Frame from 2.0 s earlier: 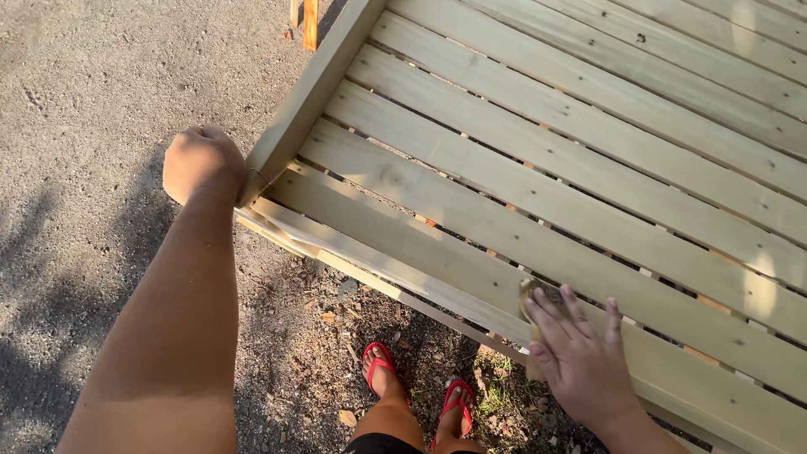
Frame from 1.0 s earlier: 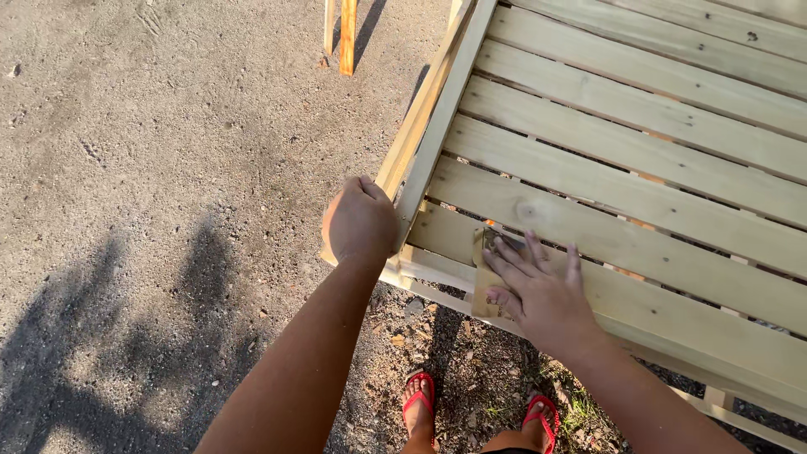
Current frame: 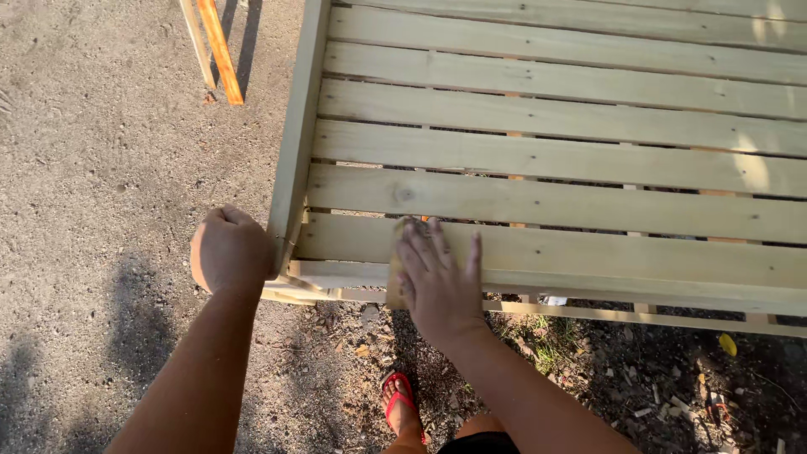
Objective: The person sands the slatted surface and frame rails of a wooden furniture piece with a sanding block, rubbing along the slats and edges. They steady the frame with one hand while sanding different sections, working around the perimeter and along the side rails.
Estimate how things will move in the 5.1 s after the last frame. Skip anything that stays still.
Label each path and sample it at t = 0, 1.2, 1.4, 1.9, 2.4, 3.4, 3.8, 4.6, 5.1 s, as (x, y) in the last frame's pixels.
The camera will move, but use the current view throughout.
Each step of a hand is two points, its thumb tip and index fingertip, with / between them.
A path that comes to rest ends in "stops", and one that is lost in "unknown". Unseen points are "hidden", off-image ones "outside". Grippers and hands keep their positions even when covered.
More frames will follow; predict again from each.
folded tan sandpaper: (405, 262) (474, 210) (343, 213) (563, 167) (483, 171) (461, 111) (539, 137) (461, 34) (367, 58)
left hand: (229, 207)/(240, 223) (244, 212)/(252, 228) (251, 214)/(254, 229) (298, 103)/(294, 136) (294, 86)/(293, 119) (302, 90)/(300, 121) (302, 89)/(303, 124) (310, 88)/(309, 119) (312, 84)/(310, 114)
right hand: (407, 276)/(407, 235) (471, 210)/(479, 169) (353, 215)/(355, 173) (562, 160)/(587, 130) (486, 166)/(509, 129) (451, 116)/(481, 82) (527, 128)/(563, 104) (409, 43)/(428, 16) (346, 96)/(349, 49)

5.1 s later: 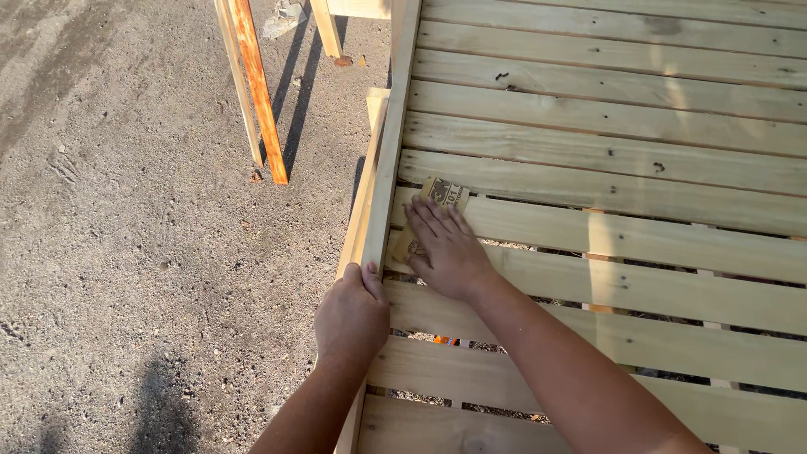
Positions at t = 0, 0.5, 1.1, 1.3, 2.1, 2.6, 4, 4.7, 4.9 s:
folded tan sandpaper: (429, 217) (419, 212) (441, 224) (428, 215) (414, 211) (397, 188) (386, 320) (378, 358) (383, 344)
left hand: (370, 265)/(365, 288) (374, 265)/(368, 287) (376, 263)/(370, 285) (375, 263)/(370, 284) (372, 268)/(366, 291) (368, 270)/(364, 296) (362, 257)/(368, 265) (293, 413)/(300, 409) (298, 408)/(305, 410)
right hand: (403, 259)/(410, 205) (402, 238)/(431, 194) (446, 265)/(430, 203) (422, 255)/(420, 203) (392, 233)/(397, 199) (375, 211)/(394, 184) (367, 366)/(362, 306) outside/(352, 379) outside/(358, 388)

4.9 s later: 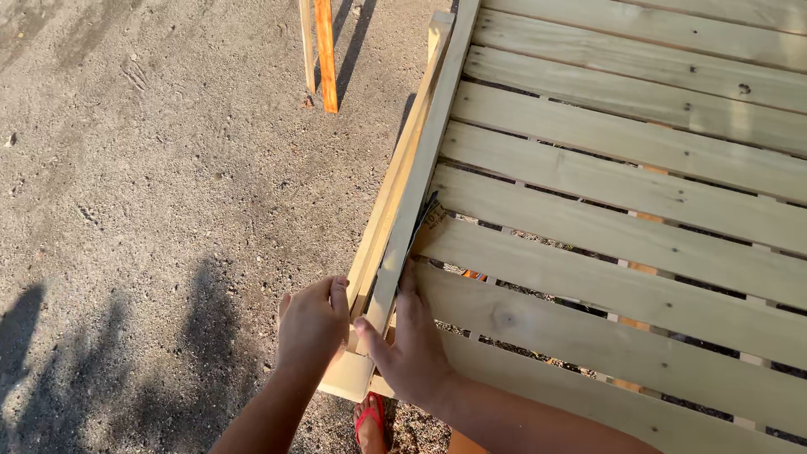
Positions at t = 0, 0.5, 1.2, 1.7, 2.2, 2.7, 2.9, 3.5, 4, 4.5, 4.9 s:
folded tan sandpaper: (425, 227) (448, 189) (414, 266) (407, 261) (438, 119) (459, 45) (460, 41) (389, 279) (450, 78) (465, 35) (406, 241)
left hand: (340, 278)/(343, 287) (354, 273)/(365, 276) (402, 242)/(399, 225) (417, 275)/(379, 227) (446, 136)/(423, 107) (474, 38)/(446, 44) (472, 50)/(449, 48) (398, 294)/(369, 244) (458, 90)/(437, 62) (475, 50)/(462, 21) (414, 264)/(391, 212)
right hand: (363, 322)/(396, 265) (426, 220)/(428, 215) (426, 248)/(432, 210) (478, 196)/(483, 173) (491, 165)/(524, 131) (485, 174)/(520, 138) (487, 174)/(522, 137) (489, 163)/(522, 128) (488, 171)/(522, 135) (489, 175)/(523, 138) (493, 165)/(526, 129)

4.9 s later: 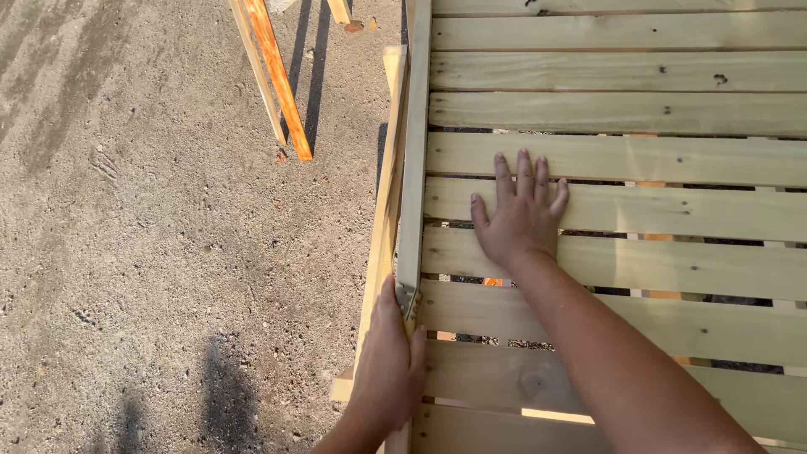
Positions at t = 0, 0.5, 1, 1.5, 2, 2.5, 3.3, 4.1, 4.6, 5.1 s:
folded tan sandpaper: (407, 304) (419, 146) (424, 66) (408, 340) (435, 227) (474, 221) (462, 87) outside (442, 19) outside
left hand: (421, 327)/(385, 275) (433, 161)/(398, 131) (437, 91)/(405, 53) (426, 363)/(378, 308) (457, 255)/(414, 211) (327, 280)/(332, 259) (381, 142)/(388, 125) outside outside outside
right hand: (479, 198)/(504, 154) (451, 214)/(494, 172) (454, 220)/(495, 177) (454, 201)/(494, 162) (449, 262)/(460, 235) (465, 234)/(489, 243) (455, 94)/(476, 98) outside (434, 17)/(462, 10) outside

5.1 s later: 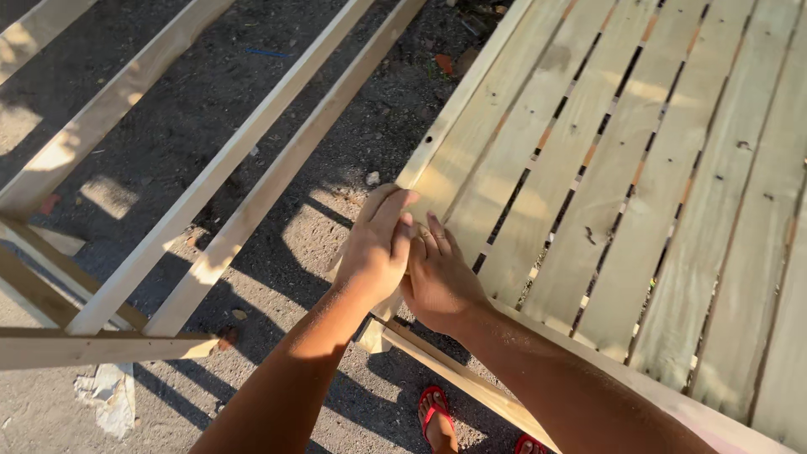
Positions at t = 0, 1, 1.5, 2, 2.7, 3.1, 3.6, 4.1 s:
folded tan sandpaper: (421, 237) outside (415, 270) (738, 448) (664, 409) (457, 295) (673, 413) (535, 336)
left hand: (401, 222)/(405, 205) outside (420, 243)/(417, 242) (716, 404)/(695, 387) (637, 362)/(619, 360) (466, 265)/(453, 267) (643, 363)/(628, 356) (524, 298)/(533, 298)
right hand: (402, 274)/(405, 234) outside (730, 404)/(760, 382) outside (765, 403)/(785, 383) (732, 402)/(769, 386) (755, 403)/(778, 388) (745, 396)/(779, 384)

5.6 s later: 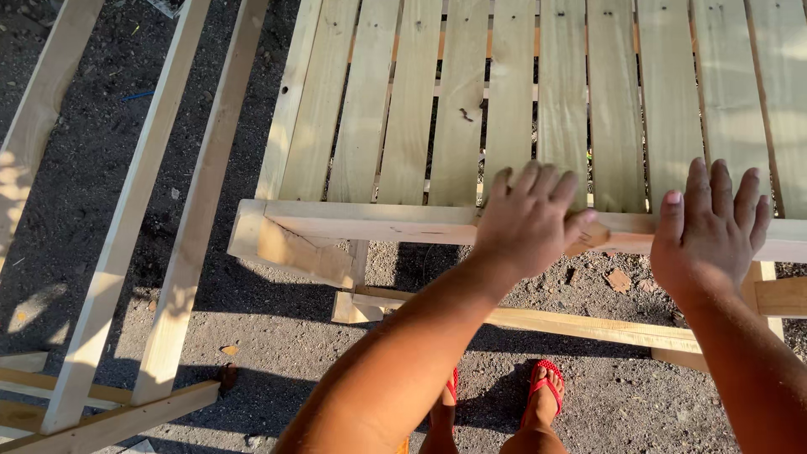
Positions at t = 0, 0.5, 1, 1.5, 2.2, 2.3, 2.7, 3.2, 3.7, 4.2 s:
folded tan sandpaper: (574, 232) (480, 230) (361, 221) (618, 239) outside outside (547, 235) (362, 226) (633, 233) outside
left hand: (578, 212)/(555, 181) (478, 191)/(474, 156) (370, 186)/(369, 155) (627, 210)/(615, 177) outside outside (563, 223)/(557, 172) (354, 198)/(357, 168) (679, 254)/(668, 174) outside
right hand: (674, 196)/(702, 159) (669, 193)/(688, 165) (669, 195)/(692, 165) (778, 274)/(790, 217) outside outside (662, 262)/(733, 222) (613, 306)/(678, 277) (690, 326)/(756, 306) outside

